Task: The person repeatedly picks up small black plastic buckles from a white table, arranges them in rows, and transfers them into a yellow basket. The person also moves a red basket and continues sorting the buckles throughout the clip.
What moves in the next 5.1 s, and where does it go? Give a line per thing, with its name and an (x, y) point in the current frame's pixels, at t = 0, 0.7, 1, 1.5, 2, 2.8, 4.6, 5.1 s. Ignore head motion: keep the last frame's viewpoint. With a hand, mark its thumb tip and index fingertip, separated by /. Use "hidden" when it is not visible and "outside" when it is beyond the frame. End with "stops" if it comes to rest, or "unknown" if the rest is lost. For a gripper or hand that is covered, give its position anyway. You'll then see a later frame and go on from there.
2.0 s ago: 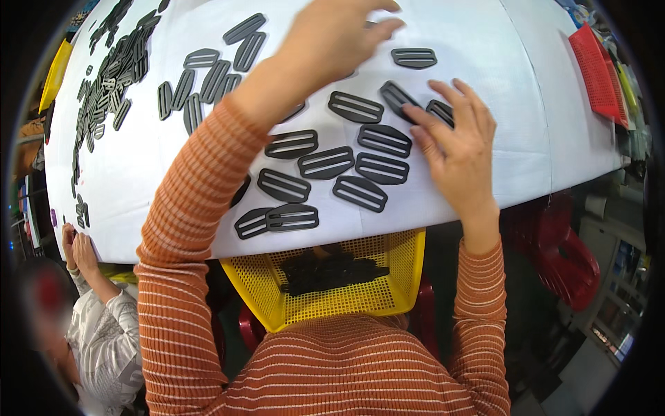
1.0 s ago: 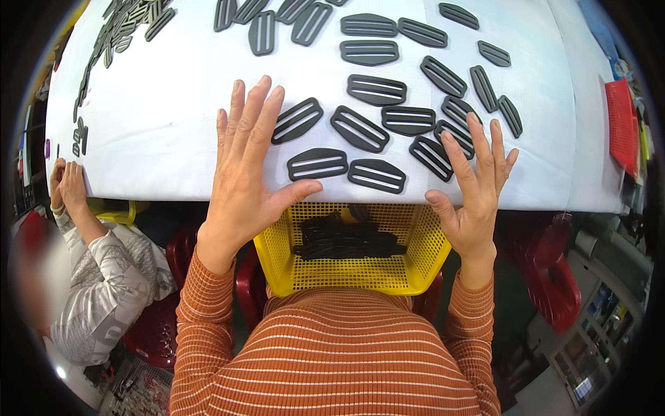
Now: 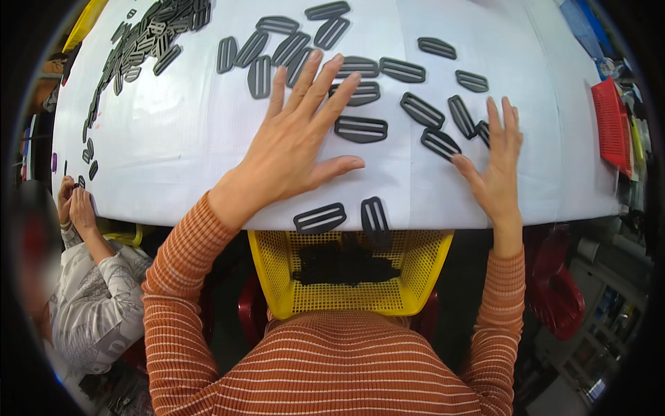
black plastic buckle: hidden hidden hidden hidden hidden (331, 152) (337, 180) (337, 180)
left hand: (360, 164)/(357, 80) (379, 272)/(386, 200) (279, 159)/(275, 114) (233, 46)/(221, 21) (258, 61)/(214, 24) (304, 176)/(318, 149) (364, 120)/(364, 96) (361, 116)/(362, 93)
right hand: (448, 154)/(481, 102) (372, 242)/(380, 177) (404, 246)/(403, 204) outside (235, 32)/(228, 27) (369, 140)/(354, 107) (385, 125)/(392, 96) (403, 111)/(403, 90)

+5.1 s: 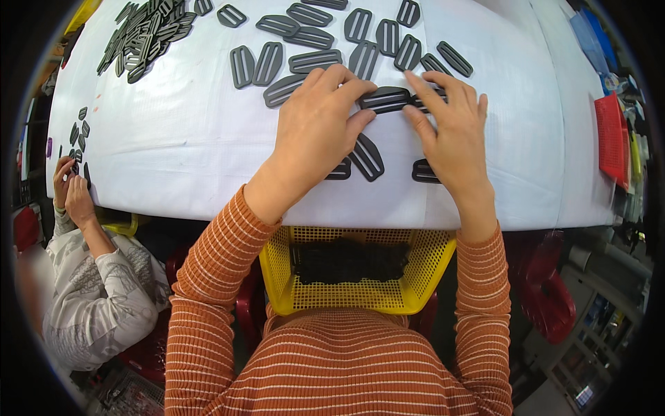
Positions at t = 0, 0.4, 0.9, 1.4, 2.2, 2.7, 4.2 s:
black plastic buckle: (335, 168) (335, 168) (335, 168) (339, 178) (340, 192) stops
black plastic buckle: (365, 157) (365, 157) (365, 157) (365, 157) (378, 172) (371, 164) (371, 164)
black plastic buckle: (428, 172) (428, 172) (428, 172) (419, 202) (409, 198) stops
black plastic buckle: (384, 100) (411, 135) (416, 140) (408, 133) stops
black plastic buckle: (454, 58) (454, 58) (454, 58) (454, 58) (454, 58) (454, 58) (479, 89)
left hand: (367, 111)/(371, 88) (387, 120)/(393, 109) (380, 115)/(388, 101) (327, 193)/(338, 167) (343, 181)/(364, 154) (348, 155)/(362, 132) (408, 88)/(416, 64)
right hand: (408, 109)/(410, 89) (435, 139)/(429, 127) (439, 151)/(434, 135) (420, 212)/(427, 184) (384, 208)/(385, 176) (412, 175)/(415, 161) (483, 96)/(490, 82)

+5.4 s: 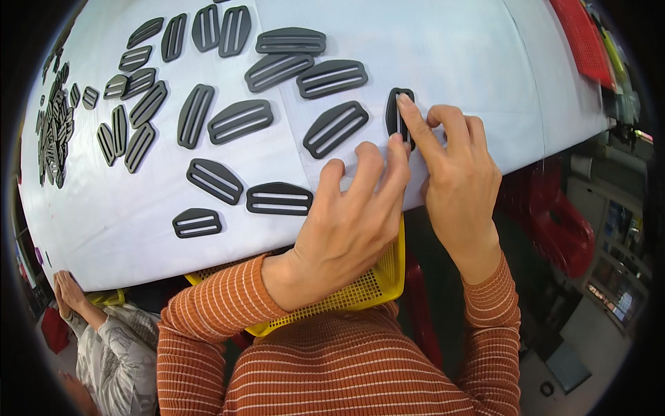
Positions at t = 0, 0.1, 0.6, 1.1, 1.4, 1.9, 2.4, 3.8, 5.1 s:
black plastic buckle: (279, 199) (279, 199) (279, 199) (279, 199) (279, 199) (279, 199) (279, 199) (303, 201) hidden
black plastic buckle: (291, 42) (291, 42) (291, 42) (311, 15) hidden hidden hidden hidden hidden
black plastic buckle: (401, 118) (397, 117) (398, 116) (381, 125) stops
black plastic buckle: (235, 30) (235, 30) (235, 30) (235, 30) (235, 30) (235, 30) (250, 31) (246, 37) (246, 37)
black plastic buckle: (173, 36) (173, 36) (173, 36) (173, 36) (171, 37) (187, 38) (160, 51) stops
left hand: (379, 195)/(379, 155) (381, 198)/(378, 157) (384, 189)/(385, 152) (186, 167)/(187, 134) (171, 67)/(168, 46) (190, 62)/(178, 41) (150, 116)/(147, 91) (170, 200)/(170, 182) (227, 192)/(206, 156)
right hand: (423, 150)/(407, 107) (423, 154)/(406, 113) (431, 137)/(404, 102) (329, 14)/(322, 2) outside outside (280, 29)/(292, 28) (336, 212)/(324, 190) (259, 194)/(226, 166)

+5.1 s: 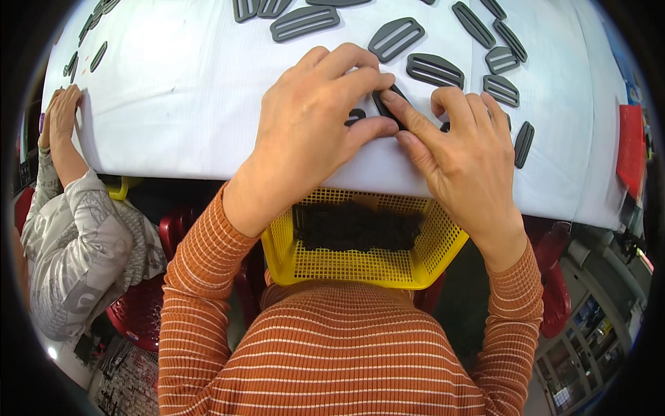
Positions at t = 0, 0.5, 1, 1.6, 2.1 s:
black plastic buckle: (392, 107) (413, 113) (416, 116) (414, 130) (414, 130)
black plastic buckle: (396, 38) (396, 38) (396, 38) (396, 38) (379, 54)
black plastic buckle: (489, 122) (489, 122) (489, 122) (481, 115) (475, 110)
left hand: (377, 121)/(385, 81) (372, 115)/(388, 72) (392, 118)/(410, 85) (361, 51)/(369, 32) (371, 46)/(371, 35)
right hand: (410, 139)/(396, 100) (437, 155)/(437, 136) (408, 157)/(414, 119) (448, 92)/(452, 72) (486, 114)/(490, 90)

